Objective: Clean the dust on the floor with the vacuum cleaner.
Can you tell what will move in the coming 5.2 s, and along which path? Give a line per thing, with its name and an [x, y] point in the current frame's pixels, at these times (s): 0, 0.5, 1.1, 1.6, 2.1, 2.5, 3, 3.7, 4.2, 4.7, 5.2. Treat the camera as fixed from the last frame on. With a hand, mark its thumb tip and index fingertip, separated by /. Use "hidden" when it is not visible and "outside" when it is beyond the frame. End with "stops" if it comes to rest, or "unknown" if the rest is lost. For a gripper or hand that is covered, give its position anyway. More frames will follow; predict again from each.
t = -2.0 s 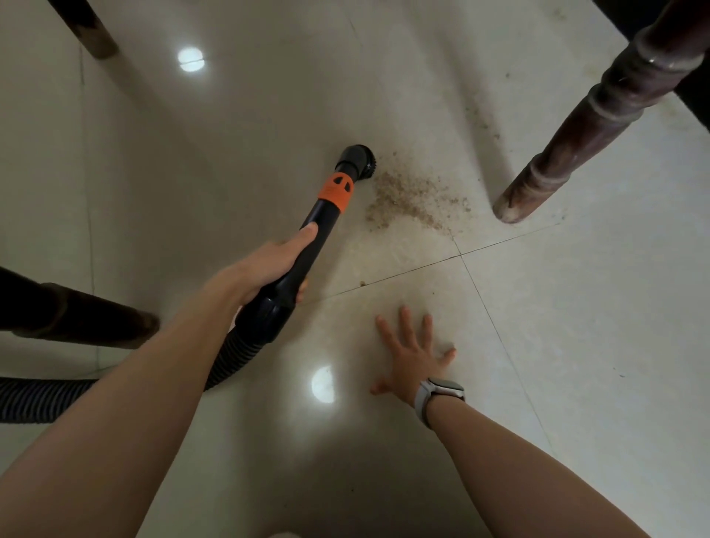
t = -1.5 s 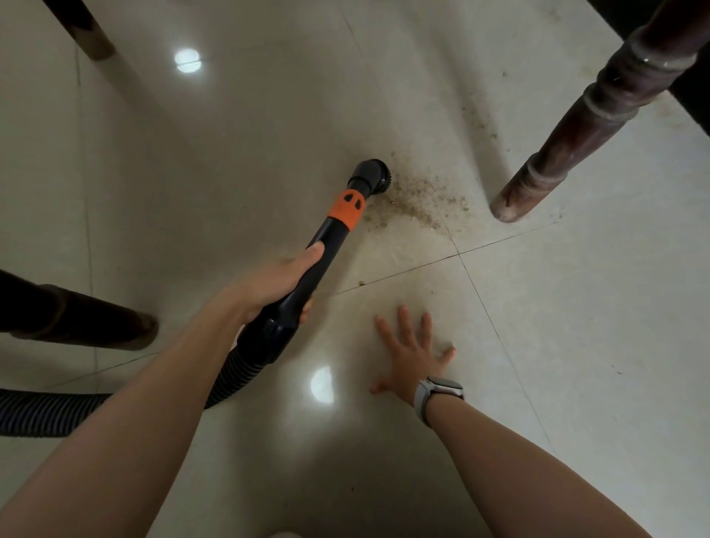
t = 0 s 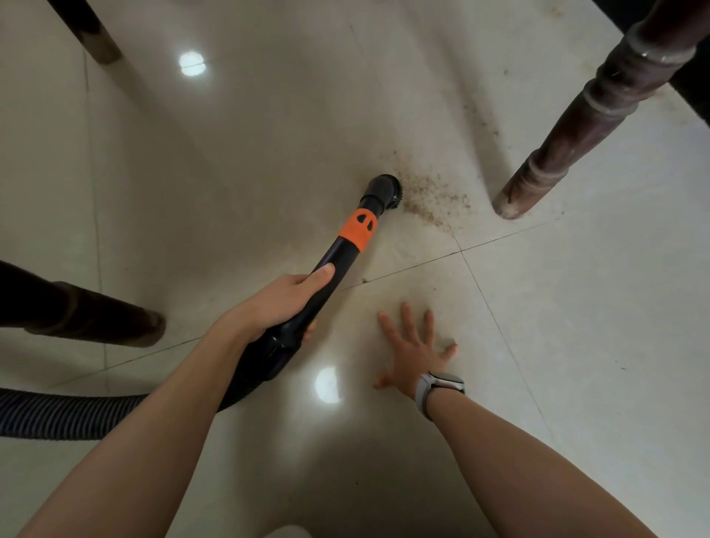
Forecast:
black vacuum hose with orange-collared wand and brush nozzle: [331, 271] [344, 203] [331, 265] [345, 293] [356, 227] [365, 222] [376, 218] [357, 255] [354, 299] [407, 311] [422, 299]
left hand: [335, 265]/[323, 302] [351, 197]/[339, 238] [337, 259]/[326, 297] [347, 287]/[333, 324] [365, 224]/[349, 259] [376, 217]/[360, 257] [386, 209]/[367, 252] [365, 247]/[344, 290] [357, 291]/[340, 330] [419, 312]/[399, 340] [402, 332]/[386, 338]
right hand: [374, 381]/[381, 309] [375, 380]/[381, 309] [375, 380]/[382, 308] [375, 382]/[381, 309] [375, 380]/[382, 310] [374, 380]/[381, 309] [374, 380]/[382, 309] [375, 380]/[382, 308] [372, 376]/[380, 310] [441, 261]/[438, 266] [440, 238]/[444, 243]

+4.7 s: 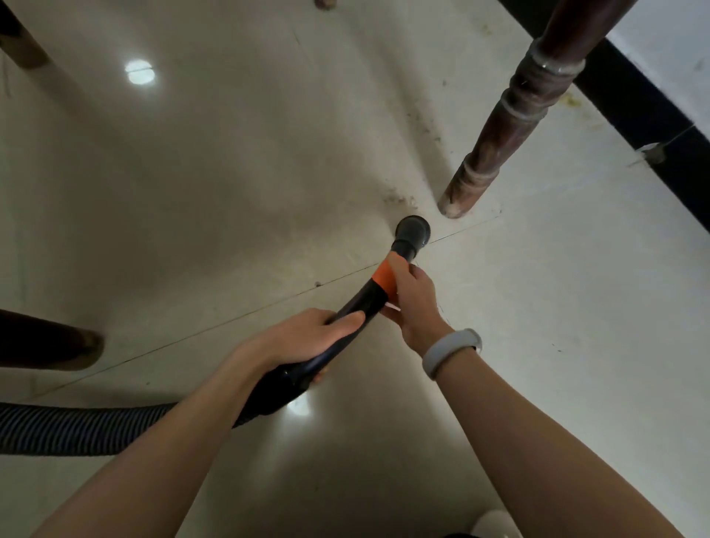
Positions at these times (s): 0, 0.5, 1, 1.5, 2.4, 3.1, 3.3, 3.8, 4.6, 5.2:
black vacuum hose with orange-collared wand and brush nozzle: [357, 311] [372, 298] [363, 291] [378, 279] [320, 323] [352, 329] [319, 374] [322, 371] [123, 456] [115, 519]
left hand: [366, 311]/[351, 340] [352, 331]/[339, 339] [342, 325]/[327, 333] [342, 330]/[324, 330] [320, 371]/[311, 369] [342, 381]/[330, 368] [327, 419]/[313, 421] [307, 439]/[304, 427] [131, 452]/[120, 468] [122, 511]/[123, 530]
right hand: [388, 260]/[386, 265] [388, 238]/[393, 243] [370, 240]/[373, 254] [384, 228]/[393, 239] [315, 269]/[332, 275] [359, 270]/[373, 282] [317, 314]/[331, 325] [323, 303]/[328, 315] [243, 371]/[260, 352] [297, 397]/[298, 356]

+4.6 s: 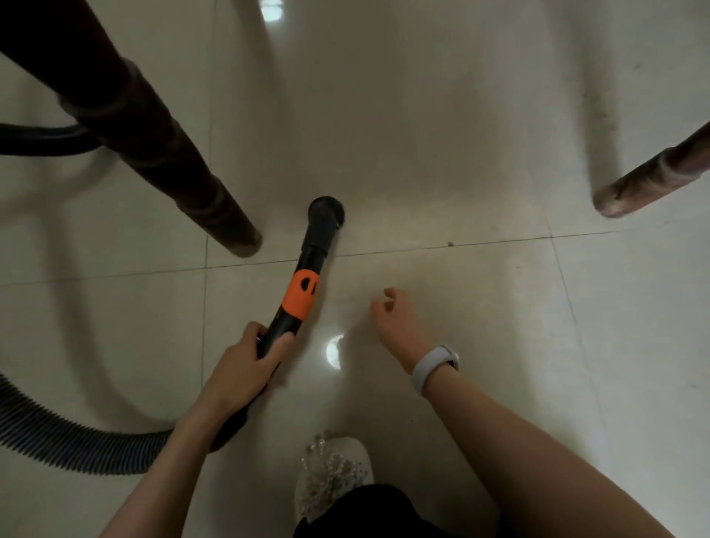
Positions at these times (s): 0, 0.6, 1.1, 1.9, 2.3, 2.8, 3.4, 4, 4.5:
black vacuum hose with orange-collared wand and brush nozzle: [280, 333] [278, 376] [267, 265] [292, 262] [399, 282] [484, 300] [517, 250] [611, 305] [663, 306]
left hand: [288, 331]/[274, 342] [285, 372]/[282, 386] [277, 253]/[275, 271] [303, 251]/[298, 270] [409, 278]/[392, 291] [490, 314]/[466, 316] [518, 266]/[489, 271] [624, 327]/[586, 315] [698, 329]/[659, 321]
right hand: [376, 299]/[385, 288] [409, 338]/[414, 304] [413, 330]/[417, 309] [420, 322]/[424, 298] [453, 312]/[455, 305] [522, 251]/[519, 259] [530, 215]/[536, 218] [623, 265]/[629, 273] [668, 263]/[656, 268]

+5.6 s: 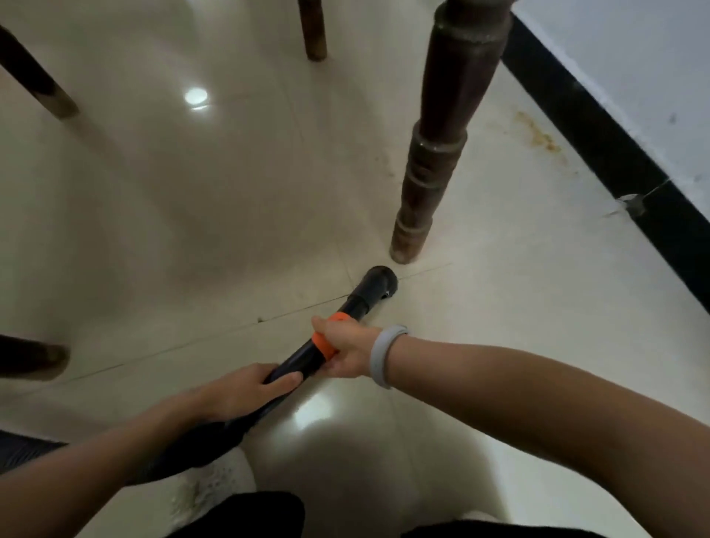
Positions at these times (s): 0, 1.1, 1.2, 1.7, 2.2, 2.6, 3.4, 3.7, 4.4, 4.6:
black vacuum hose with orange-collared wand and brush nozzle: [300, 364] [331, 260] [329, 256] [353, 198] [339, 192] [365, 161] [390, 121] [375, 102] [385, 83] [410, 93]
left hand: [305, 374]/[299, 385] [293, 306]/[284, 295] [295, 301]/[284, 289] [306, 281]/[295, 290] [303, 272]/[288, 281] [310, 241]/[297, 246] [315, 203]/[300, 199] [323, 207]/[309, 209] [318, 180]/[303, 183] [321, 184]/[310, 186]
right hand: [308, 323]/[317, 340] [341, 223]/[346, 234] [325, 228]/[335, 239] [343, 195]/[359, 203] [313, 209]/[329, 214] [343, 170]/[362, 180] [362, 137]/[393, 158] [358, 127]/[389, 138] [378, 96]/[405, 112] [395, 106]/[421, 126]

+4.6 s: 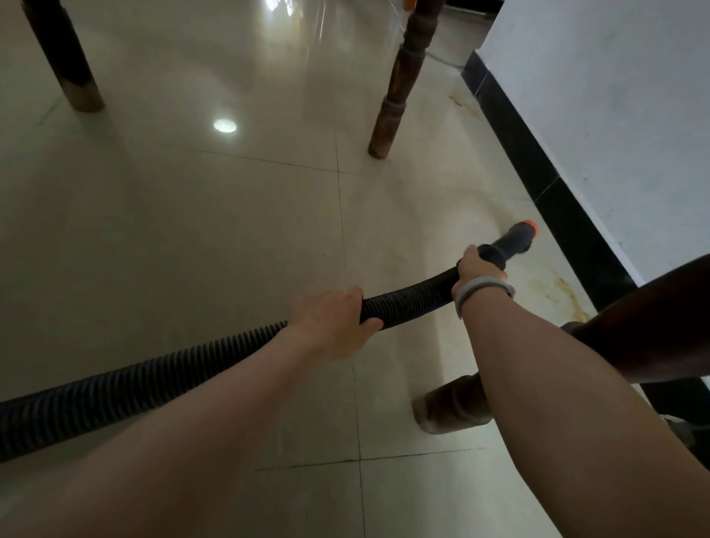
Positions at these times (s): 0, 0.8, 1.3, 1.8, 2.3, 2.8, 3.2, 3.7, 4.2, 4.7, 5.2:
black vacuum hose with orange-collared wand and brush nozzle: [503, 249] [417, 288] [378, 352] [373, 351] [357, 301] [379, 311] [313, 295] [403, 368] [369, 330] [338, 293] [317, 365]
left hand: [375, 315]/[355, 308] [326, 398]/[304, 397] [275, 511]/[257, 499] [328, 460]/[304, 426] [330, 392]/[302, 370] [329, 389]/[312, 364] [280, 396]/[262, 374] [312, 410]/[311, 401] [307, 387]/[308, 381] [299, 383]/[285, 380] [239, 449]/[239, 425]
right hand: [468, 246]/[484, 272] [359, 312]/[386, 332] [360, 346]/[365, 357] [365, 343]/[364, 359] [342, 285]/[350, 306] [371, 294]/[377, 316] [298, 288]/[306, 305] [396, 348]/[395, 377] [365, 309]/[357, 330] [327, 276]/[327, 299] [340, 310]/[329, 331]

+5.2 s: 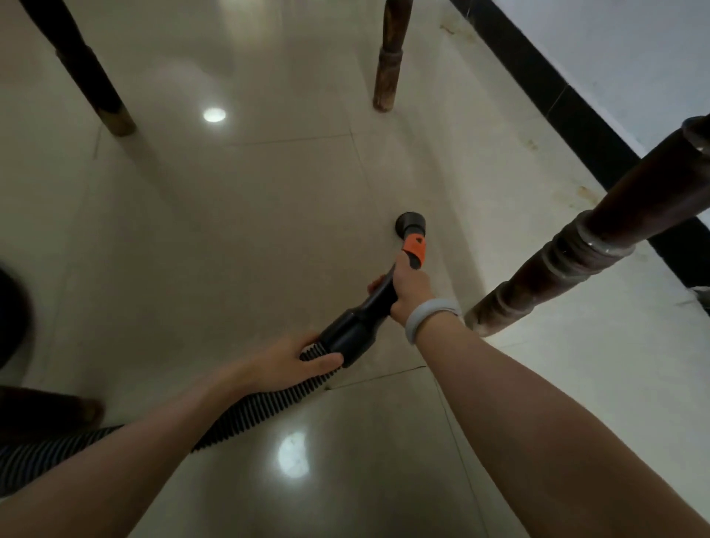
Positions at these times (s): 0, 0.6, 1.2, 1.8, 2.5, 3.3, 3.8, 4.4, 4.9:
black vacuum hose with orange-collared wand and brush nozzle: [384, 296] [332, 292] [349, 358] [345, 367] [337, 396] [337, 250] [371, 252] [315, 306] [302, 400]
left hand: [348, 356]/[338, 348] [328, 359]/[319, 337] [344, 417]/[335, 401] [348, 399]/[322, 432] [332, 446]/[314, 462] [341, 259]/[324, 274] [373, 262]/[353, 276] [313, 323]/[297, 337] [292, 426]/[274, 425]
right hand: [390, 253]/[384, 272] [334, 246]/[327, 271] [355, 312]/[354, 331] [354, 314]/[358, 328] [359, 324]/[358, 342] [401, 418]/[404, 368] [406, 426]/[403, 372] [414, 426]/[403, 373] [408, 361]/[416, 350]

